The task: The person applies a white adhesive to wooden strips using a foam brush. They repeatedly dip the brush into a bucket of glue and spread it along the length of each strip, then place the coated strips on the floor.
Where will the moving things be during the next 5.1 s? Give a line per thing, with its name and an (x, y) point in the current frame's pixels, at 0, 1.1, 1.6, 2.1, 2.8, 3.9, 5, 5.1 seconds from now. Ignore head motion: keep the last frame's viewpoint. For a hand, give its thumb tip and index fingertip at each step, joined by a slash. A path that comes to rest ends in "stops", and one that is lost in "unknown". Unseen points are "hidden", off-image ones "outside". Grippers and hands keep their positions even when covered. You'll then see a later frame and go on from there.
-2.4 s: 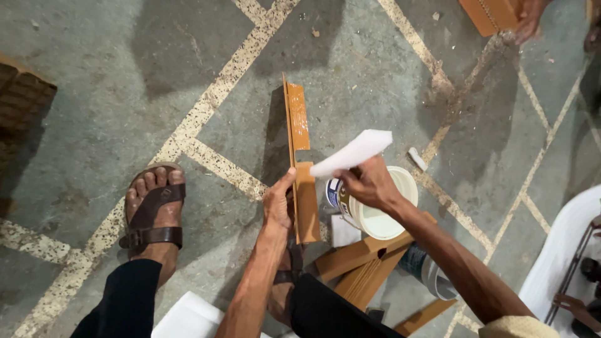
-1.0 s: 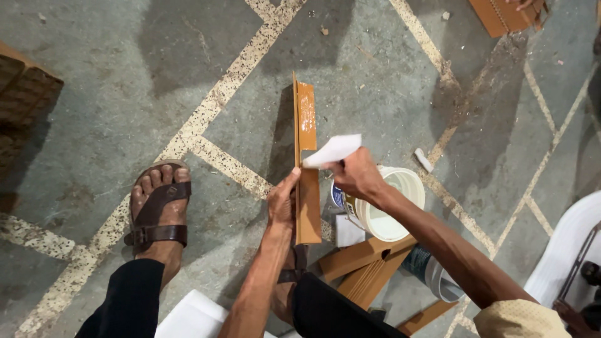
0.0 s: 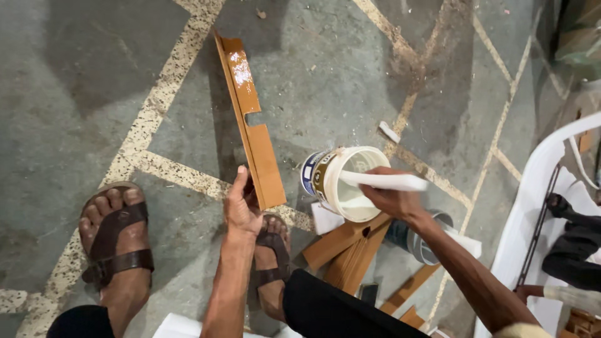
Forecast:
white foam brush strip: (383, 181) (360, 158) (277, 179) (264, 114) (293, 186) (312, 148) (318, 116) (303, 99)
left hand: (240, 171)/(258, 168) (251, 177)/(262, 176) (250, 180)/(262, 180) (248, 180)/(257, 178) (239, 178)/(248, 175) (237, 176)/(246, 172) (237, 173)/(239, 161) (237, 174)/(239, 161)
right hand: (362, 186)/(365, 176) (340, 189)/(339, 180) (277, 170)/(265, 156) (266, 131)/(253, 123) (292, 208)/(278, 206) (296, 174)/(289, 172) (296, 143)/(292, 143) (286, 126)/(283, 126)

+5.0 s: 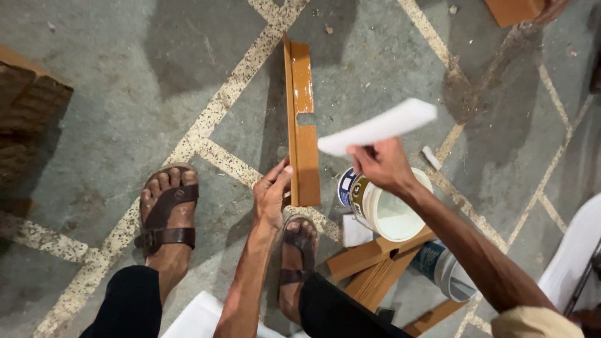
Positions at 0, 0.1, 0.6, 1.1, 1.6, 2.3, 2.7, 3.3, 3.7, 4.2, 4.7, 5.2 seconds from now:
white foam brush strip: (377, 128) (366, 109) (322, 142) (322, 84) (368, 37) (327, 80) (478, 139) (409, 184) (453, 195) (422, 201) (450, 155) (481, 131)
notched brown angled strip: (300, 122) (300, 122) (300, 126) (295, 127) (284, 126) (287, 123) (294, 137) (284, 125) (293, 128) (304, 173) (317, 184) (361, 170)
left hand: (289, 170)/(291, 158) (288, 170)/(290, 158) (288, 172)/(286, 159) (282, 173)/(283, 160) (265, 169)/(266, 158) (263, 165)/(265, 157) (265, 172)/(269, 156) (209, 151)/(232, 131) (205, 147)/(234, 123) (265, 182)/(269, 173) (300, 202)/(299, 214) (325, 196)/(330, 187)
right hand: (351, 151)/(346, 150) (344, 132)/(340, 131) (323, 166)/(310, 160) (317, 106)/(312, 96) (343, 66)/(341, 66) (315, 107)/(311, 102) (434, 161)/(432, 159) (390, 198)/(392, 192) (438, 199)/(435, 207) (415, 216)/(414, 217) (423, 167)/(423, 167) (446, 128)/(447, 122)

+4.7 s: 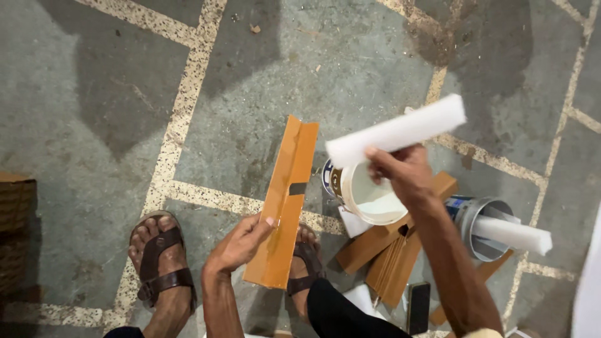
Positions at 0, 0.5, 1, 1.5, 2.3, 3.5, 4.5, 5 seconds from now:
white foam brush strip: (396, 131) (404, 102) (434, 86) (484, 91) (459, 86) (404, 129) (436, 107) (428, 114)
notched brown angled strip: (285, 197) (312, 174) (321, 177) (325, 175) (321, 177) (321, 169) (321, 168) (308, 155)
left hand: (270, 221)/(277, 231) (280, 214)/(288, 200) (285, 214)/(292, 204) (286, 211)/(296, 203) (285, 212)/(296, 196) (287, 209)/(293, 195) (288, 209)/(296, 200) (281, 194)/(283, 184)
right hand: (371, 152)/(374, 151) (367, 111)/(367, 104) (398, 69)/(415, 60) (425, 79)/(443, 66) (410, 82)/(426, 70) (363, 125)/(368, 115) (386, 108)/(398, 96) (377, 125)/(379, 123)

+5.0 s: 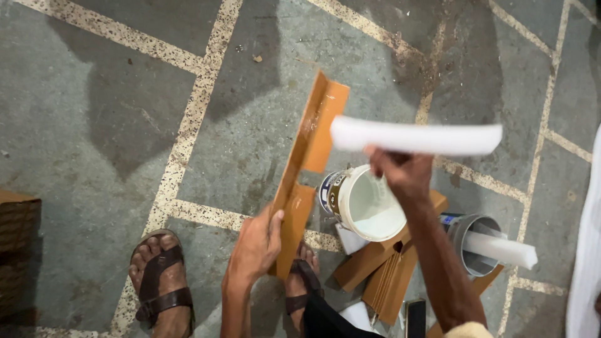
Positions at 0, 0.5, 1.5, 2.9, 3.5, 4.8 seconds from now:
white foam brush strip: (416, 137) (323, 73) (293, 131) (283, 119) (290, 140) (301, 155)
notched brown angled strip: (304, 175) (290, 155) (271, 161) (271, 158) (264, 150) (269, 150)
left hand: (278, 213)/(281, 202) (275, 185)/(274, 177) (254, 197)/(268, 181) (260, 192)/(273, 185) (250, 191)/(268, 181) (256, 197)/(271, 185)
right hand: (369, 147)/(371, 145) (314, 98)/(311, 86) (272, 158)/(277, 140) (272, 147)/(275, 146) (276, 172)/(275, 163) (284, 184)/(281, 175)

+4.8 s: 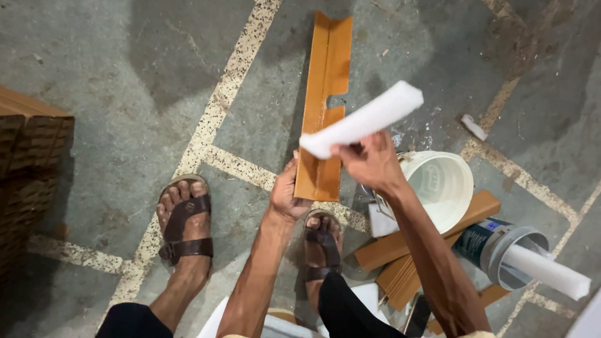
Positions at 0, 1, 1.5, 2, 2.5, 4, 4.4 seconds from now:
white foam brush strip: (362, 120) (450, 183) (446, 175) (452, 196) (387, 156) (393, 145) (444, 185)
notched brown angled strip: (324, 105) (332, 97) (366, 89) (359, 79) (358, 79) (358, 76) (361, 72)
left hand: (298, 155)/(316, 145) (298, 145)/(320, 134) (315, 147)/(327, 132) (312, 151)/(324, 137) (316, 149)/(329, 134) (310, 146)/(325, 133) (306, 137)/(310, 116)
right hand: (335, 149)/(334, 138) (398, 190)/(398, 186) (416, 186)/(423, 170) (451, 209)/(448, 215) (355, 156)/(360, 147) (364, 157)/(361, 147) (402, 185)/(403, 177)

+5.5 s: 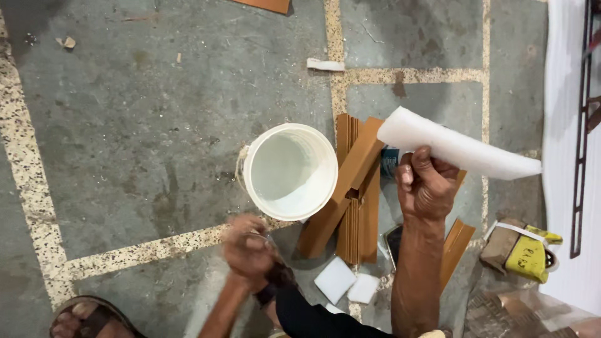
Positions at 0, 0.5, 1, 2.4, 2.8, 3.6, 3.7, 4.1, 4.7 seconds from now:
white foam brush strip: (455, 146) (471, 151) hidden (279, 163) (290, 156) (338, 141) (345, 144) (314, 179) (311, 130)
notched brown angled strip: (343, 188) (354, 189) (377, 109) (152, 240) (151, 190) (150, 174) (148, 169) (199, 163) (255, 169)
left hand: (269, 236)/(254, 225) (359, 206)/(349, 177) (347, 185)/(331, 130) (99, 259)/(154, 214) (121, 256)/(172, 204) (185, 233)/(203, 226) (184, 240)/(200, 227) (181, 278)/(200, 213) (235, 285)/(237, 216)
right hand: (426, 146)/(428, 137) (437, 147)/(436, 141) (529, 215)/(532, 207) (267, 171)/(263, 160) (276, 181)/(281, 166) (332, 158)/(335, 167) (345, 158)/(361, 175) (317, 185)/(324, 193) (282, 127)/(281, 107)

